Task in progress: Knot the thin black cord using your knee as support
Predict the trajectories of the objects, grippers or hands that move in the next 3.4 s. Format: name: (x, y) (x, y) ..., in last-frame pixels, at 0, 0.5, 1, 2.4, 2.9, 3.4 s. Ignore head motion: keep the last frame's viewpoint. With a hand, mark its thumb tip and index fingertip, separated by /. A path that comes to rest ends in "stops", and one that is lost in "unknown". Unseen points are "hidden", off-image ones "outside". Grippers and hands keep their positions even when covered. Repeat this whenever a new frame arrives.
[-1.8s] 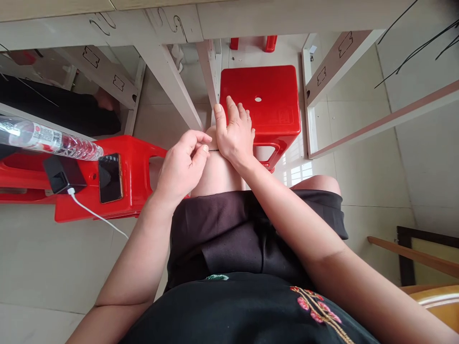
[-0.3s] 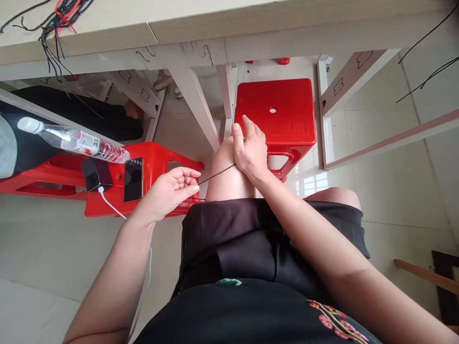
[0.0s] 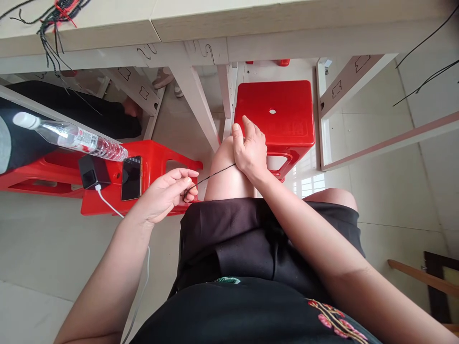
thin black cord: (212, 176) (211, 178) (221, 168) (239, 163) (239, 177) (236, 185)
left hand: (193, 179)/(197, 177) (189, 191)/(192, 183) (228, 174)/(224, 159) (229, 165)/(225, 155) (230, 181)/(221, 174) (226, 188)/(218, 182)

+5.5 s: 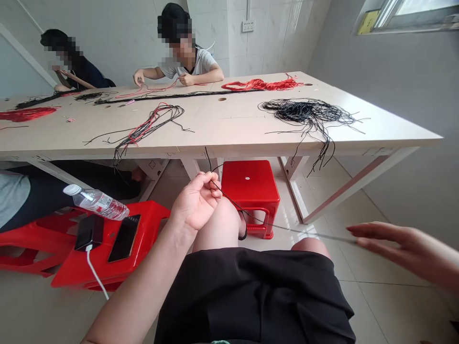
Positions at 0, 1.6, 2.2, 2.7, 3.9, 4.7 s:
thin black cord: (247, 214) hidden (229, 223) (230, 220) (229, 223) (225, 226)

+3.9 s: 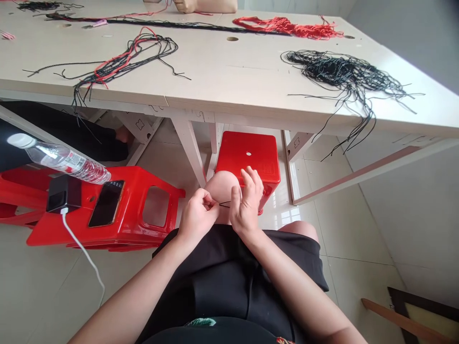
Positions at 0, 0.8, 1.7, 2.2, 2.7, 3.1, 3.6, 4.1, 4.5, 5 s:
thin black cord: (224, 204) (219, 206) (219, 187) (220, 186) (221, 184) (220, 184) stops
left hand: (217, 205)/(210, 205) (216, 206)/(210, 206) (214, 191)/(214, 181) (212, 185)/(215, 175) (216, 186)/(216, 177) (214, 188)/(217, 179) stops
right hand: (236, 189)/(240, 173) (229, 182)/(237, 167) (223, 160)/(231, 153) (221, 151)/(229, 149) (220, 149)/(226, 153) stops

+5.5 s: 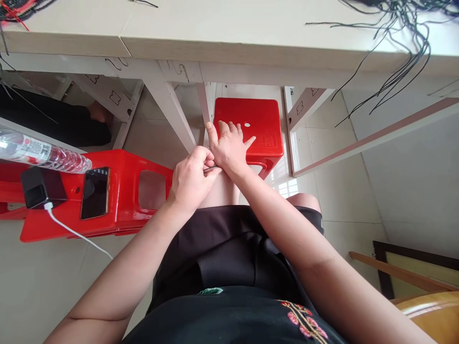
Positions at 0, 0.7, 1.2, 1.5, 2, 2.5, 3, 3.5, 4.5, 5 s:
thin black cord: (213, 167) (216, 161) (218, 156) (220, 153) (192, 147) (325, 164) (227, 182) (232, 188) (252, 195) (251, 198)
left hand: (216, 170)/(213, 160) (200, 165)/(213, 160) (208, 162)/(223, 151) (213, 155)/(204, 142) (103, 49)/(69, 47) (162, 98)/(128, 104) (225, 164)/(192, 158) (216, 170)/(189, 166) (244, 195)/(221, 190) (253, 207)/(226, 200)
right hand: (206, 122)/(217, 124) (206, 119)/(214, 120) (216, 121)/(214, 126) (244, 125)/(230, 126) (253, 195)/(242, 195) unknown

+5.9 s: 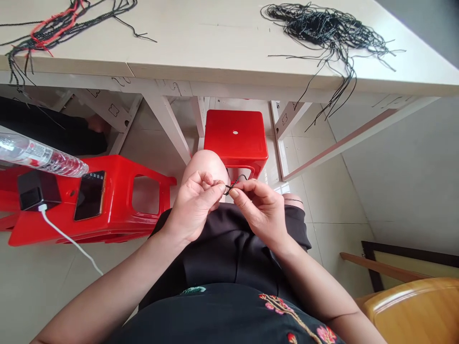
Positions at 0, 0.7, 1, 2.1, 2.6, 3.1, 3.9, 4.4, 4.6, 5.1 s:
thin black cord: (227, 189) (226, 189) (225, 189) (226, 184) (228, 182) (231, 178) (225, 188) (219, 195) (221, 203) (224, 206)
left hand: (229, 185)/(210, 185) (226, 187)/(212, 189) (223, 189)/(211, 190) (220, 187)/(209, 185) (225, 187)/(216, 184) (227, 188)/(219, 174) (223, 191)/(209, 182) (220, 197)/(201, 187) (223, 202)/(201, 191) (223, 201)/(213, 189)
right hand: (233, 192)/(233, 194) (230, 196)/(226, 197) (226, 196)/(223, 200) (225, 192)/(225, 197) (229, 189)/(224, 191) (234, 186)/(227, 184) (227, 192)/(226, 199) (230, 197)/(221, 195) (225, 195)/(219, 194) (226, 203)/(227, 206)

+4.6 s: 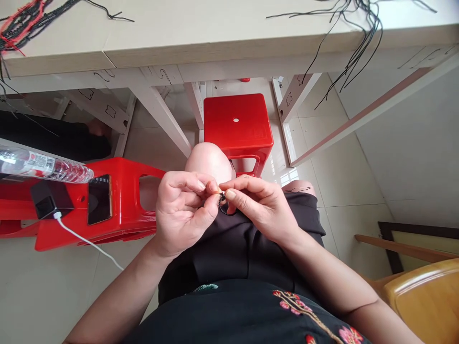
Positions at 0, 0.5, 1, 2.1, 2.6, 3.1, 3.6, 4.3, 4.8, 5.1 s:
thin black cord: (223, 202) (228, 205) (229, 198) (221, 199) (221, 200) (234, 185) (231, 185) (225, 180) (232, 201) (234, 200)
left hand: (226, 201)/(199, 191) (227, 199)/(213, 188) (227, 196)/(206, 194) (219, 191)/(202, 191) (218, 194)/(198, 197) (228, 189)/(223, 175) (230, 195)/(218, 179) (223, 191)/(208, 178) (230, 201)/(216, 182) (232, 202)/(217, 186)
right hand: (227, 193)/(221, 192) (229, 201)/(231, 204) (231, 194)/(236, 199) (226, 192)/(224, 193) (226, 198)/(224, 199) (237, 174)/(238, 180) (240, 170)/(240, 177) (233, 200)/(231, 174) (235, 200)/(233, 200) (241, 201)/(236, 201)

